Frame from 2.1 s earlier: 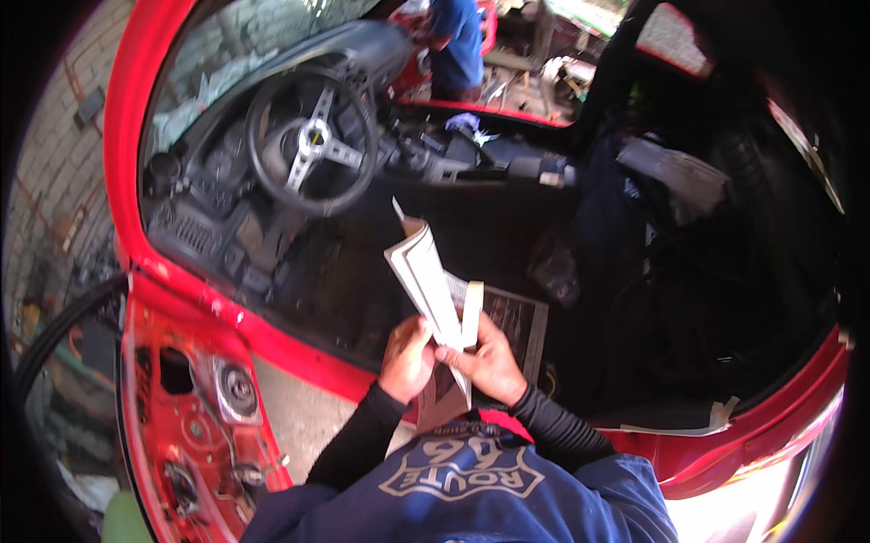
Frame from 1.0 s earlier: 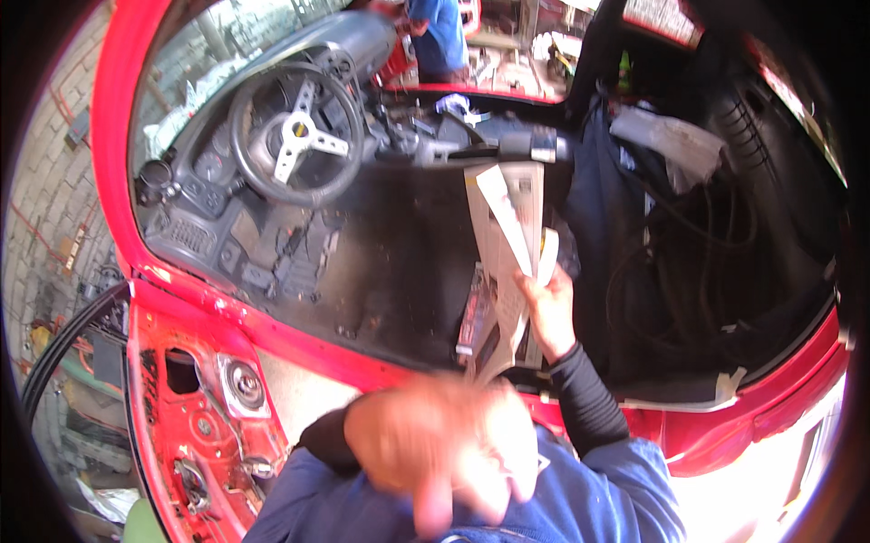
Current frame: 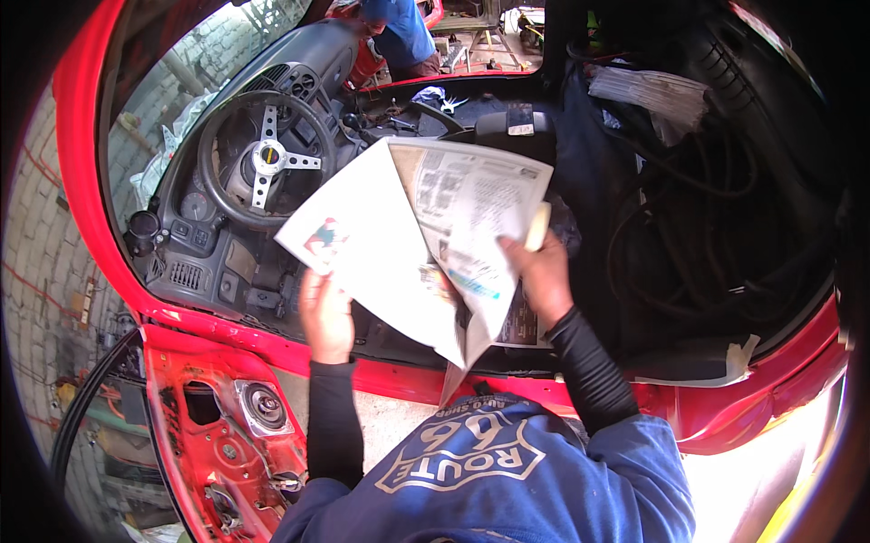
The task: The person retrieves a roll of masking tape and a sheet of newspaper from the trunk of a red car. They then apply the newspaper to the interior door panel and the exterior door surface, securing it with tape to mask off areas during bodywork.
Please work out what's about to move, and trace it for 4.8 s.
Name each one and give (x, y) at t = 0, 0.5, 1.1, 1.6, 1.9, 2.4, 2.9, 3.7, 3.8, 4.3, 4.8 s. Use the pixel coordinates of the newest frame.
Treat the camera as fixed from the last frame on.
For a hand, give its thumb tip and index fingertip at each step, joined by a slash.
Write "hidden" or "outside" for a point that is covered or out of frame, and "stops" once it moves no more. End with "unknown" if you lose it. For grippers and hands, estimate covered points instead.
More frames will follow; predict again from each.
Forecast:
large newspaper sheet with maroon ad: (421, 244) (406, 255) (394, 254) (425, 244) (455, 248) (490, 220) (445, 228) (425, 305) (407, 301) (356, 327) (443, 248)
masking tape roll: (538, 227) (624, 193) (607, 198) (624, 213) (608, 206) (640, 167) (525, 85) (669, 38) (697, 63) (368, 218) (570, 62)
left hand: (331, 273)/(332, 254) (196, 275)/(204, 273) (155, 262)/(159, 256) (157, 213)/(160, 205) (329, 135)/(328, 129) (400, 137)/(413, 117) (438, 418)/(461, 413) (296, 358)/(296, 350) (276, 348)/(275, 341) (333, 284)/(326, 282) (377, 353)/(349, 315)
right hand: (505, 241)/(507, 231) (596, 196)/(596, 196) (592, 202)/(590, 207) (606, 209)/(604, 215) (576, 228)/(582, 212) (520, 211)/(571, 103) (460, 141)/(477, 123) (625, 39)/(621, 21) (640, 40)/(647, 26) (359, 281)/(309, 246) (496, 121)/(494, 106)

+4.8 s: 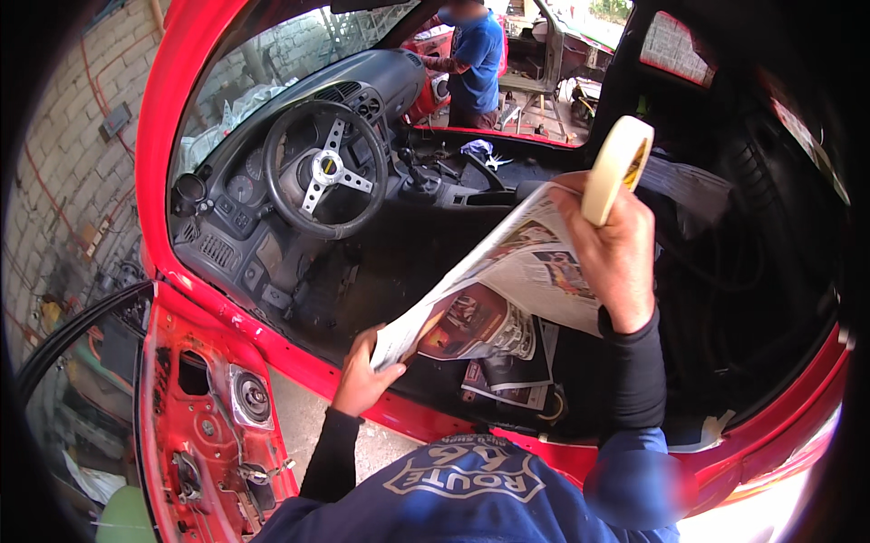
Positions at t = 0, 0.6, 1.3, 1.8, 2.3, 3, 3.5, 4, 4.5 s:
large newspaper sheet with maroon ad: (489, 285) (485, 311) (560, 485) outside hidden hidden hidden hidden hidden
masking tape roll: (618, 168) (703, 228) outside hidden hidden hidden hidden hidden hidden
left hand: (398, 366)/(381, 327) (284, 319)/(284, 313) (288, 198)/(293, 190) outside/(579, 502) unknown
right hand: (560, 199)/(562, 188) (637, 221)/(638, 213) outside unknown

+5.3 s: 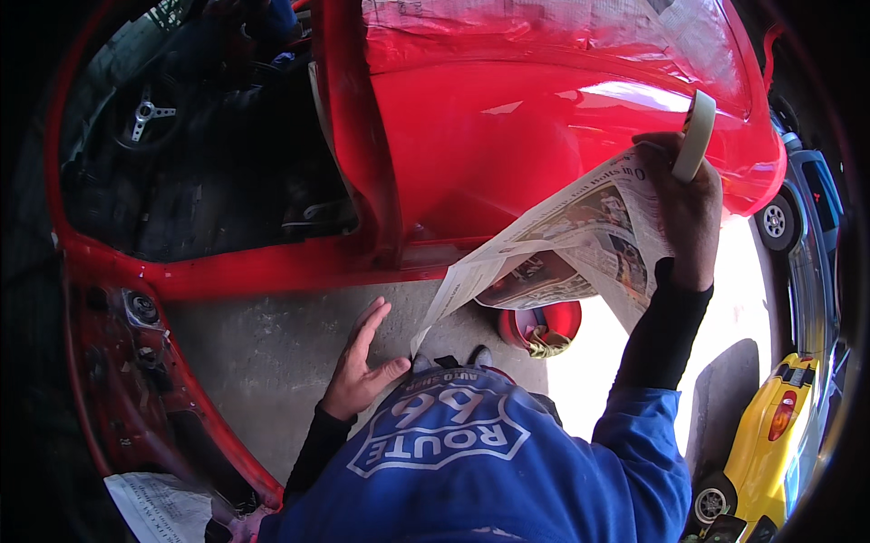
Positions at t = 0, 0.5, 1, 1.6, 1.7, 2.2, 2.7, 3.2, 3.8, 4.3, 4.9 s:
large newspaper sheet with maroon ad: (557, 251) (550, 249) (579, 225) (572, 215) (575, 210) (589, 215) (581, 224) (562, 201) stops
masking tape roll: (695, 136) (753, 141) (754, 172) (751, 183) (752, 182) (800, 188) (521, 115) (449, 70) (451, 88) (452, 92) (446, 45)
left hand: (406, 364)/(389, 315) (395, 255)/(392, 244) (523, 145)/(551, 105) (547, 191)/(557, 139) (549, 192)/(559, 136) (560, 200)/(561, 134) (559, 202)/(549, 146) (413, 140)/(344, 97) (417, 78)/(401, 41) (428, 65)/(405, 44) (490, 107)/(437, 65)
right hand: (645, 155)/(639, 145) (724, 136)/(718, 130) (734, 162)/(731, 161) (732, 170)/(729, 170) (734, 169)/(731, 168) (784, 167)/(782, 164) (576, 186)/(558, 176) (497, 136)/(485, 116) (508, 160)/(477, 137) (507, 161)/(483, 136) (485, 114)/(461, 89)

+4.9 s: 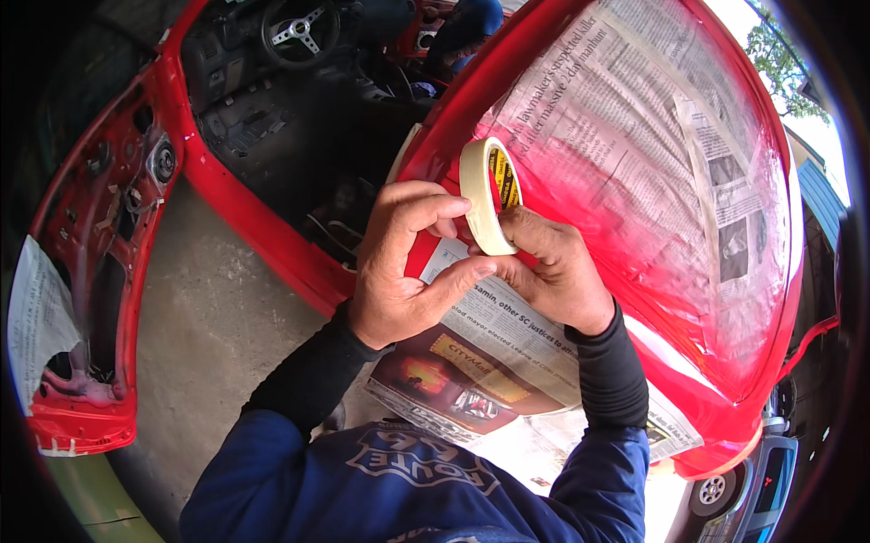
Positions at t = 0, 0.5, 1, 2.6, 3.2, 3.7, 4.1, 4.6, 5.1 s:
large newspaper sheet with maroon ad: (517, 373) (517, 373) (517, 373) (517, 373) (517, 373) (517, 373) (517, 373) (516, 395) (514, 392)
masking tape roll: (491, 195) (466, 205) (509, 193) (521, 195) (518, 204) (523, 198) (519, 296) (506, 305) (501, 288)
left hand: (483, 271)/(462, 210) (448, 239)/(446, 196) (486, 240)/(452, 181) (471, 228)/(461, 204) (449, 223)/(446, 215) (460, 255)/(434, 214) (440, 253)/(442, 253) (452, 247)/(447, 250) (428, 229)/(412, 225)
right hand: (479, 273)/(477, 240) (493, 249)/(522, 161) (475, 264)/(478, 210) (484, 276)/(500, 242) (486, 279)/(505, 255) (500, 265)/(518, 252) (519, 347)/(518, 317) (518, 362)/(476, 311) (511, 349)/(477, 298)

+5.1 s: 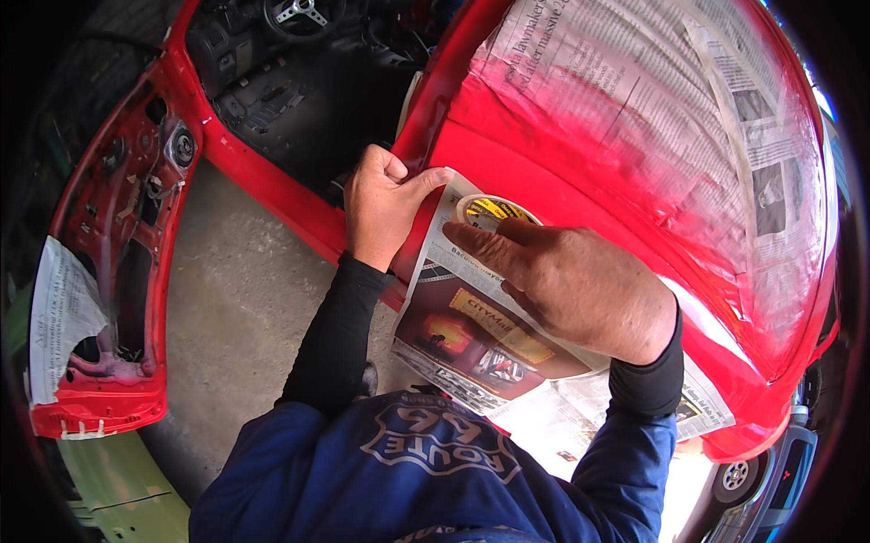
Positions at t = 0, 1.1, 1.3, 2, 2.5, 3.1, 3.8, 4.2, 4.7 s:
large newspaper sheet with maroon ad: (537, 353) (552, 354) (557, 359) (554, 350) stops
masking tape roll: (496, 220) (699, 368) (706, 353) (711, 357) (747, 438) (754, 431) hidden hidden (777, 482)
left hand: (426, 169)/(409, 166) (548, 256)/(513, 190) (548, 257)/(520, 193) (600, 312)/(611, 250) unknown
right hand: (511, 292)/(468, 232) (694, 390)/(689, 357) (697, 376)/(693, 338) (688, 360)/(690, 329) (735, 446)/(739, 446) (751, 430)/(751, 432) (751, 416)/(751, 421) (754, 427)/(754, 435) (764, 483)/(764, 491)

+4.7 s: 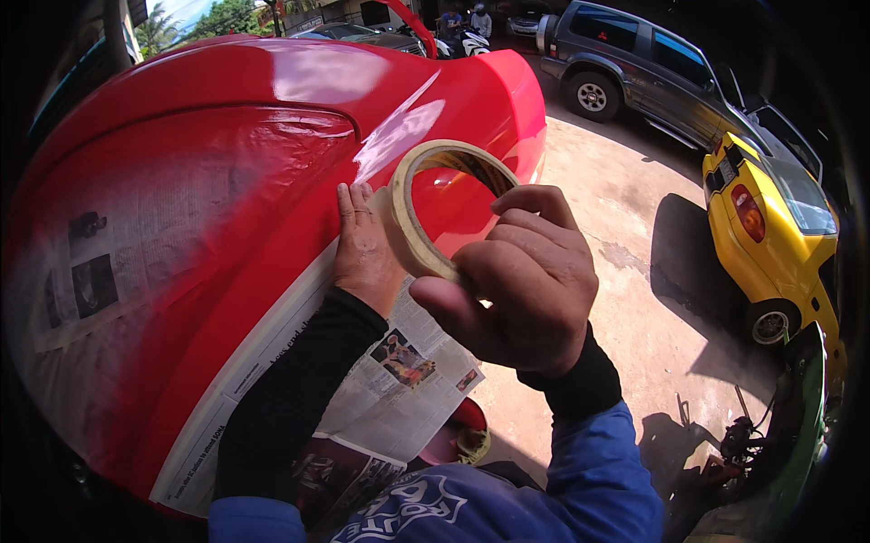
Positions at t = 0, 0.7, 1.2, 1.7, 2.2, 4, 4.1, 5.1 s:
masking tape roll: (453, 210) outside hidden outside (163, 525) (104, 476) (104, 475) (88, 442)
newspaper sheet with dark page: hidden hidden hidden (160, 529) (159, 483) (90, 488) (91, 489) (82, 484)
left hand: (389, 239)/(374, 199) outside unknown
right hand: (416, 293)/(458, 268) outside unknown

